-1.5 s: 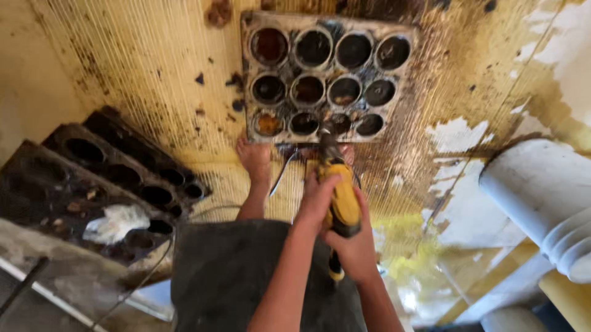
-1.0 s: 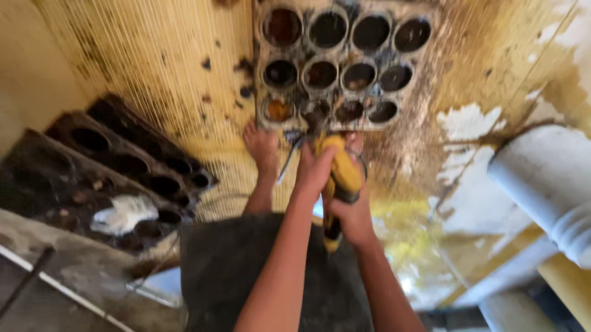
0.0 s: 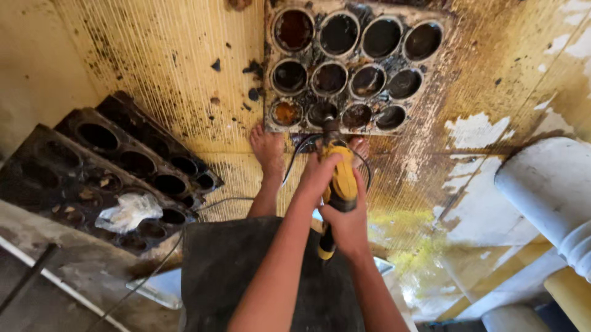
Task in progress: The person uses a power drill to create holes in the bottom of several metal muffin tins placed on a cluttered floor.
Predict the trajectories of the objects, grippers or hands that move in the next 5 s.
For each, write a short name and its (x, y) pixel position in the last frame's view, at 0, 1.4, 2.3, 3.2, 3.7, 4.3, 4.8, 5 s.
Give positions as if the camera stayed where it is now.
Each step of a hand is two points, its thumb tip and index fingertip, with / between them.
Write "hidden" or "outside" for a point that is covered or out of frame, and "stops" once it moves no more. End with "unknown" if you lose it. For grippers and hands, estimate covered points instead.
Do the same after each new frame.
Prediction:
yellow and black power drill: (341, 175) (308, 183) (304, 181) (314, 151) (316, 167) (316, 158) (311, 165) (324, 167)
left hand: (339, 152)/(332, 145) (311, 159)/(289, 131) (300, 156)/(293, 150) (304, 135)/(305, 128) (312, 140)/(302, 137) (314, 134)/(304, 138) (308, 142)/(295, 146) (318, 148)/(314, 132)
right hand: (325, 208)/(351, 166) (295, 216)/(319, 173) (289, 213)/(314, 171) (294, 192)/(325, 147) (298, 201)/(326, 157) (301, 194)/(327, 149) (291, 202)/(323, 160) (302, 210)/(338, 161)

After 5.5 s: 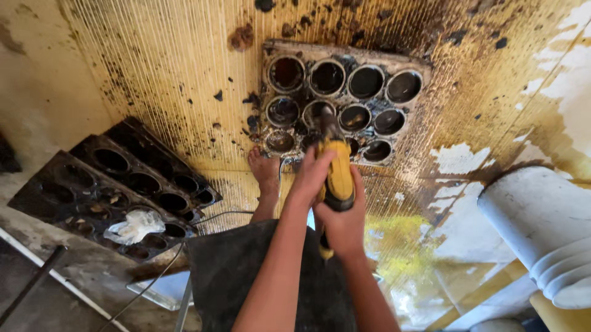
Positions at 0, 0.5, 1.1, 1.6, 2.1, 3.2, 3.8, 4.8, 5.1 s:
yellow and black power drill: (337, 173) (335, 172) (336, 180) (353, 195) (360, 174) (348, 185) (386, 171) (388, 179) (378, 179)
left hand: (329, 150)/(328, 145) (326, 154)/(323, 151) (332, 158)/(326, 153) (339, 169)/(329, 160) (357, 150)/(344, 148) (347, 166)/(330, 165) (379, 153)/(368, 147) (387, 154)/(368, 149) (378, 159)/(365, 158)
right hand: (318, 204)/(346, 165) (318, 205)/(345, 166) (315, 208)/(344, 174) (333, 228)/(363, 181) (342, 206)/(371, 169) (334, 216)/(356, 179) (368, 205)/(396, 167) (374, 209)/(391, 178) (367, 210)/(389, 175)

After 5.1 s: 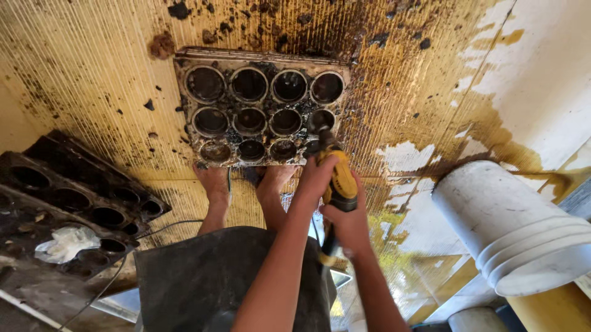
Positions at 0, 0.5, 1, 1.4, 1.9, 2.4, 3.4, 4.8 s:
yellow and black power drill: (340, 177) (367, 146) (370, 137) (363, 149) (347, 157) (345, 141) (339, 154) (310, 141)
left hand: (339, 156)/(328, 156) (361, 117)/(353, 120) (358, 120)/(341, 120) (361, 122)/(349, 120) (343, 141)/(328, 131) (336, 123)/(315, 113) (336, 127)/(326, 126) (303, 114)/(294, 113)
right hand: (327, 209)/(349, 172) (348, 176)/(373, 134) (353, 177)/(362, 152) (348, 180)/(365, 144) (333, 202)/(356, 152) (324, 178)/(332, 158) (319, 186)/(322, 168) (293, 182)/(304, 148)

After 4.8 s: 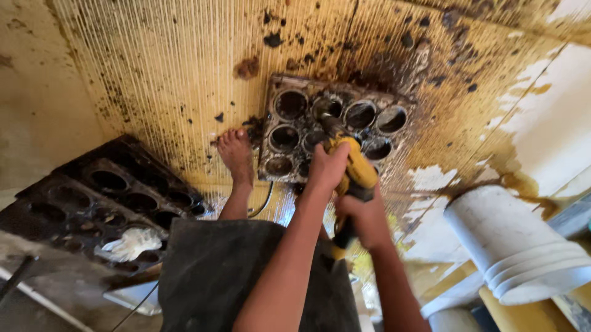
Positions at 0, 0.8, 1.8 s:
yellow and black power drill: (355, 167) (324, 171) (330, 168)
left hand: (350, 143)/(336, 141) (313, 154)/(305, 150) (320, 149)/(312, 147)
right hand: (341, 202)/(352, 172) (318, 210)/(336, 162) (316, 203)/(329, 160)

